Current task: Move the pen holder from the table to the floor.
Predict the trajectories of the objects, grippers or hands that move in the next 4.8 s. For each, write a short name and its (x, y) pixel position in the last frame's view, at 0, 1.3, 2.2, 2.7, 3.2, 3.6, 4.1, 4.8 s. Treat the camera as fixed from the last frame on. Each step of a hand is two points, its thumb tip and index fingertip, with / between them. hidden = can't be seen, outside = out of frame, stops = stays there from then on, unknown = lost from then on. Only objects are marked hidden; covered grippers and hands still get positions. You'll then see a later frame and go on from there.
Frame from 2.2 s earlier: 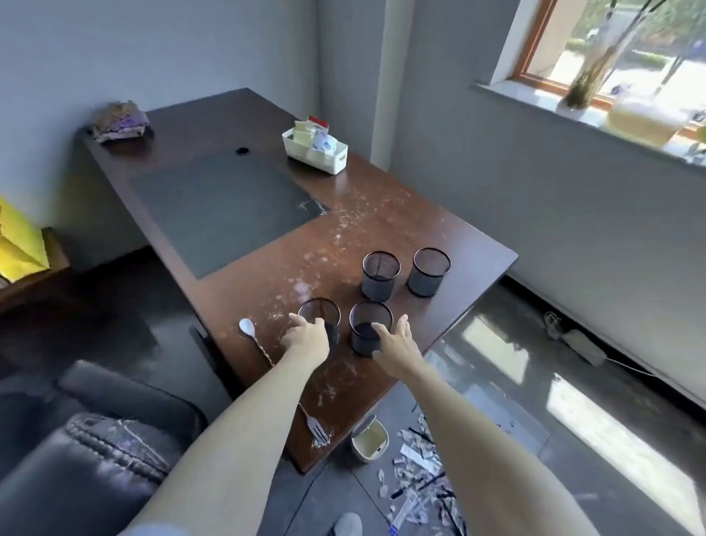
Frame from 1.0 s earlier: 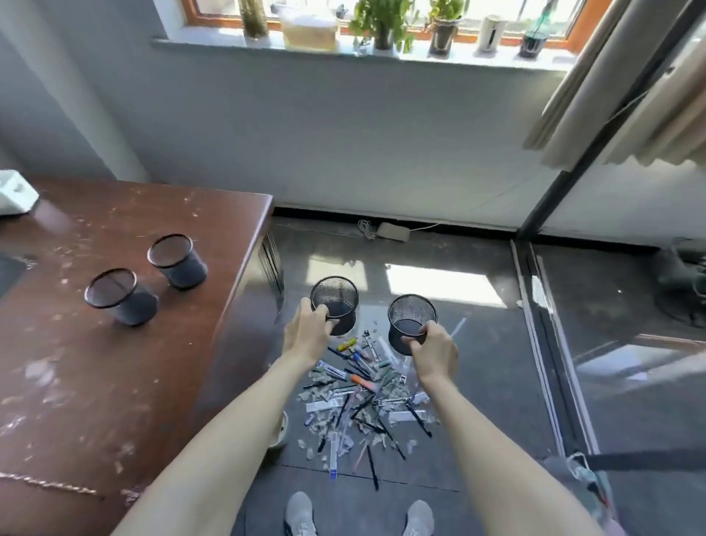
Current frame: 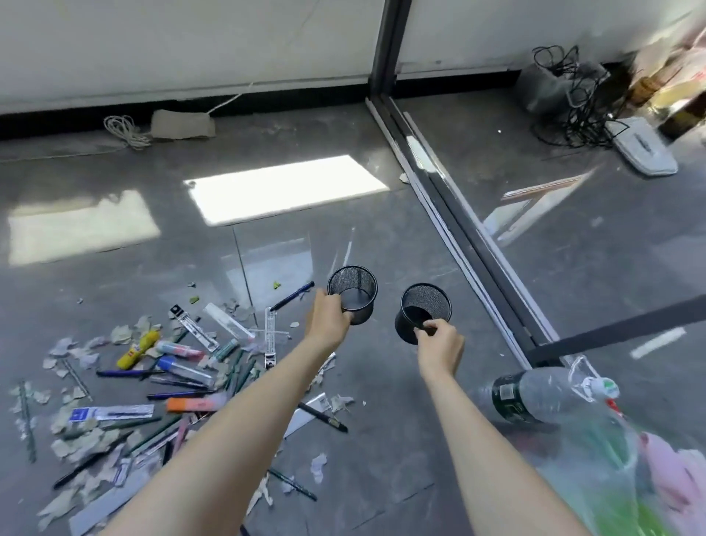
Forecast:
black mesh pen holder: (422, 312) (400, 296) stops
left hand: (346, 314)/(341, 312) (347, 304)/(352, 285) unknown
right hand: (416, 331)/(421, 326) (403, 316)/(414, 296) unknown

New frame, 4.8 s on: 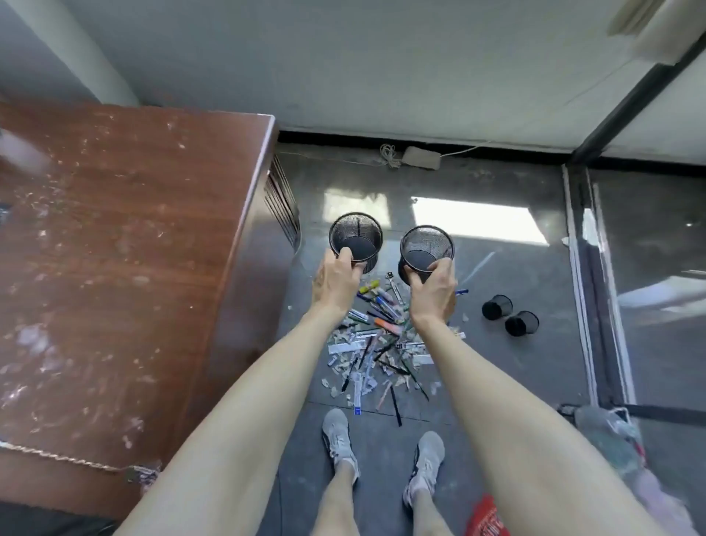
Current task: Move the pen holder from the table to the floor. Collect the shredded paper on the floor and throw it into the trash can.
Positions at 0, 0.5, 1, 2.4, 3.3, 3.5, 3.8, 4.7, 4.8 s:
black mesh pen holder: (356, 241) (454, 315) (474, 332) (486, 334) stops
black mesh pen holder: (426, 253) (495, 344) (508, 356) (514, 353) (521, 349) stops
left hand: (359, 259)/(347, 262) (453, 328)/(447, 325) (467, 340)/(462, 336) (478, 341)/(476, 339) (440, 331)/(447, 325) (415, 322)/(421, 316) (376, 340)/(381, 335) (379, 370)/(379, 371) (381, 375)/(381, 374)
right hand: (412, 270)/(430, 271) (487, 351)/(499, 357) (499, 359)/(506, 365) (507, 360)/(511, 361) (480, 336)/(484, 321) (452, 335)/(450, 321) (416, 339)/(414, 331) (396, 371)/(396, 366) (394, 372)/(394, 367)

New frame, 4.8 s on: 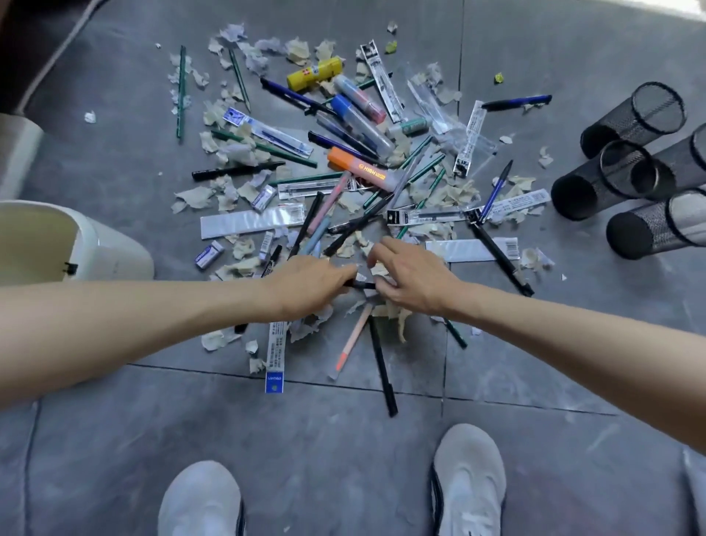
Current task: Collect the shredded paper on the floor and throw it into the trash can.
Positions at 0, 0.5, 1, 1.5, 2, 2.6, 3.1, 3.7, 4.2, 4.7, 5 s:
black gel pen: (361, 284) (356, 309) (428, 278) (468, 266) (498, 272) stops
peach pink pen: (352, 340) (351, 336) (422, 302) (481, 278) (487, 285) stops
slim black pen: (382, 366) (376, 365) (412, 303) (466, 278) stops
green pencil: (455, 333) (455, 333) (455, 333) (455, 333) (458, 279) (466, 270) (457, 273) stops
black ballpoint pen: (355, 227) (355, 227) (355, 227) (355, 227) (355, 227) (355, 227) (355, 227) (355, 227) (363, 215) (354, 191) (368, 214)
pile of shredded paper: hidden hidden hidden hidden hidden (443, 321) (424, 335) (401, 321) stops
left hand: (340, 283)/(339, 279) (344, 347)/(324, 347) (391, 364)/(394, 331) (389, 333)/(413, 320) (446, 309)/(456, 275) (422, 322)/(430, 309) (420, 327)/(432, 296) (390, 291)/(390, 259) (399, 246)/(395, 235) (366, 258)/(372, 236) (384, 284)/(380, 259)
right hand: (375, 274)/(375, 262) (365, 348)/(394, 356) (410, 306)/(412, 312) (481, 292)/(492, 271) (486, 322)/(477, 306) (470, 315)/(462, 308) (460, 302)/(451, 295) (424, 261)/(418, 247) (411, 255)/(400, 226) (432, 233)/(429, 221) (392, 254)/(391, 225)

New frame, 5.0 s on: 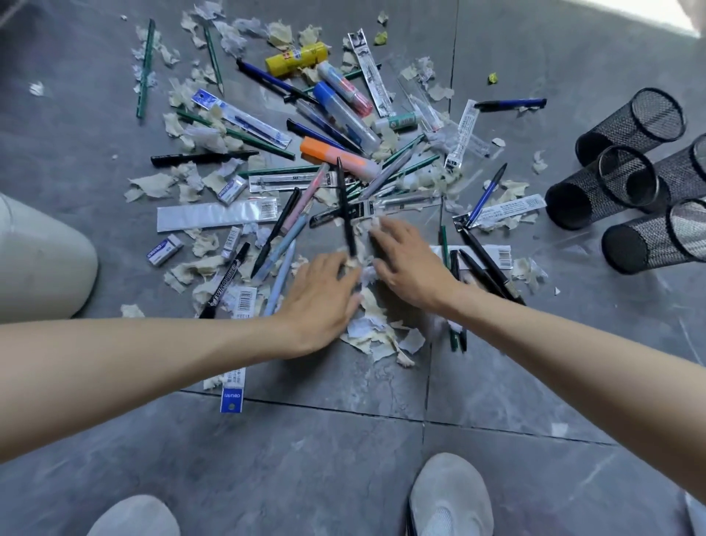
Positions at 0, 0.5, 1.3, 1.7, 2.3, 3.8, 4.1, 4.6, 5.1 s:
blue-tipped refill packet: (237, 354) (237, 354) (237, 354) (237, 354) (237, 354) (237, 354) (237, 354) (237, 354) (207, 344)
pale lavender pen: (279, 280) (279, 280) (279, 280) (279, 280) (265, 270) (305, 219) (294, 190) stops
gray-blue pen: (281, 249) (281, 249) (281, 249) (281, 249) (281, 249) (281, 249) (281, 249) (224, 247) (177, 333)
black ballpoint pen: (345, 210) (353, 206) (362, 183) (335, 182) (335, 182) (335, 182) (335, 182) hidden hidden
pile of shredded paper: (381, 332) (376, 324) (375, 319) (375, 320) (376, 337) (394, 355) stops
left hand: (362, 290)/(360, 262) (359, 232)/(336, 227) (350, 194)/(343, 192) (323, 191)/(327, 169) (263, 290)/(248, 284) (284, 176)/(288, 183) (266, 208)/(265, 212) (241, 273)/(222, 265) (174, 364)/(170, 351)
right hand: (372, 257)/(373, 225) (375, 258)/(369, 250) (380, 244)/(363, 209) (372, 252)/(362, 239) (306, 296)/(297, 254) (308, 276)/(309, 232) (297, 283)/(297, 249) (272, 314)/(272, 294) (232, 331)/(225, 301)

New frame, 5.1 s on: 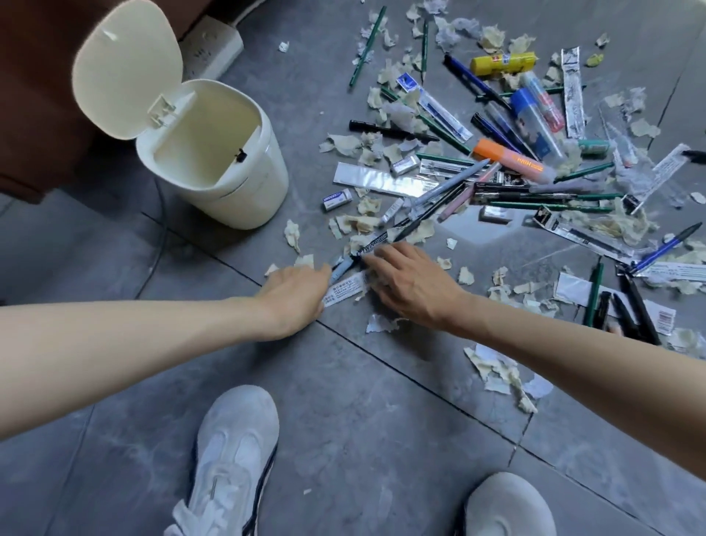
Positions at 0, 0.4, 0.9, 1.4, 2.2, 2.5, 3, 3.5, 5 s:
blue-tipped refill packet: (344, 290) (348, 273) (449, 175) (451, 193) stops
gray-blue pen: (342, 269) (320, 260) (420, 166) (427, 184) stops
black marker with white lettering: (370, 244) (385, 272) (404, 281) (410, 297) (411, 210) (417, 203) (428, 192) stops
pile of shredded paper: (502, 371) (502, 371) (482, 353) (486, 351) (470, 344) (475, 344) (475, 343) (475, 343) (463, 341)
left hand: (318, 294)/(318, 283) (313, 292)/(302, 281) (420, 191)/(408, 183) (416, 267)/(386, 267) (445, 188)/(421, 186) (454, 177)/(443, 164) (373, 313)/(378, 269) (404, 286)/(413, 252) (373, 321)/(367, 270)
right hand: (373, 286)/(369, 260) (392, 264)/(398, 267) (431, 270)/(431, 260) (420, 266)/(423, 253) (439, 281)/(441, 284) (445, 288)/(459, 293) (429, 247)/(420, 236) (444, 255)/(420, 211) (438, 264)/(423, 258)

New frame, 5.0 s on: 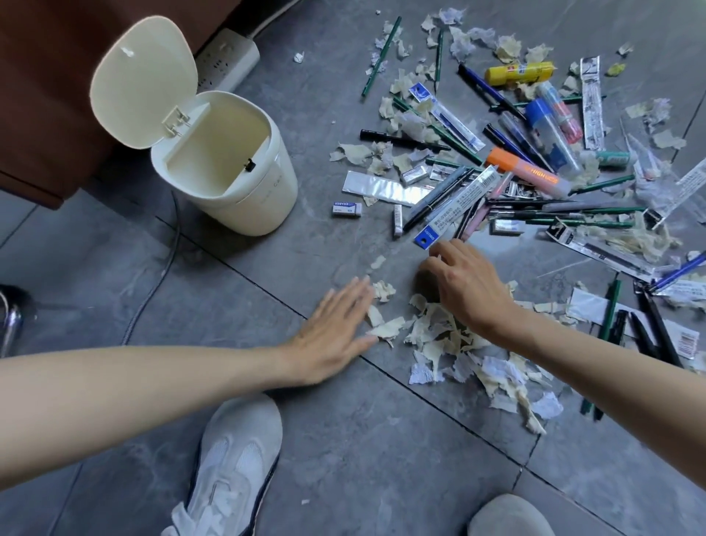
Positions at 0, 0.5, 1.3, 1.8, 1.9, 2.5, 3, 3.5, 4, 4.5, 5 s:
black gel pen: (644, 336) (644, 336) (644, 336) (644, 336) (644, 336) (644, 336) (644, 336) (644, 336) (644, 336) outside (672, 362)
peach pink pen: (641, 372) (641, 372) (641, 372) (641, 372) (641, 372) (641, 372) (641, 372) (641, 372) (641, 372) (664, 372) (629, 354)
green pencil: (603, 335) (603, 335) (603, 335) (603, 335) (603, 335) (603, 335) (603, 335) (603, 335) (592, 372) (588, 370) (617, 328)
thick black pen: (659, 328) (659, 328) (659, 328) (659, 328) (659, 328) (659, 328) (659, 328) (659, 328) (659, 328) (700, 364) (652, 347)
clear barcode wrapper: (633, 324) (633, 324) (633, 324) (633, 324) (633, 324) (653, 314) (630, 307) (655, 311) (672, 322) stops
pile of shredded paper: (469, 356) (467, 360) (463, 368) (463, 371) (463, 371) (463, 371) (463, 371) (468, 373) (458, 372) (468, 380) (460, 389)
left hand: (377, 332)/(372, 279) (446, 348)/(447, 296) (508, 310)/(499, 264) (553, 311)/(569, 271) (561, 314)/(583, 270) (579, 317)/(595, 272) (592, 309)/(616, 283) (552, 318)/(601, 314) (508, 340)/(508, 323) (520, 354)/(535, 310) (594, 372)/(603, 374)
right hand: (446, 276)/(431, 269) (469, 316)/(458, 305) (539, 338)/(544, 308) (629, 341)/(607, 292) (626, 343)/(608, 296) (637, 318)/(621, 309) (666, 321)/(651, 327) (658, 336)/(654, 331) (600, 376)/(599, 378) (665, 368)/(698, 365) (636, 357)/(641, 348)

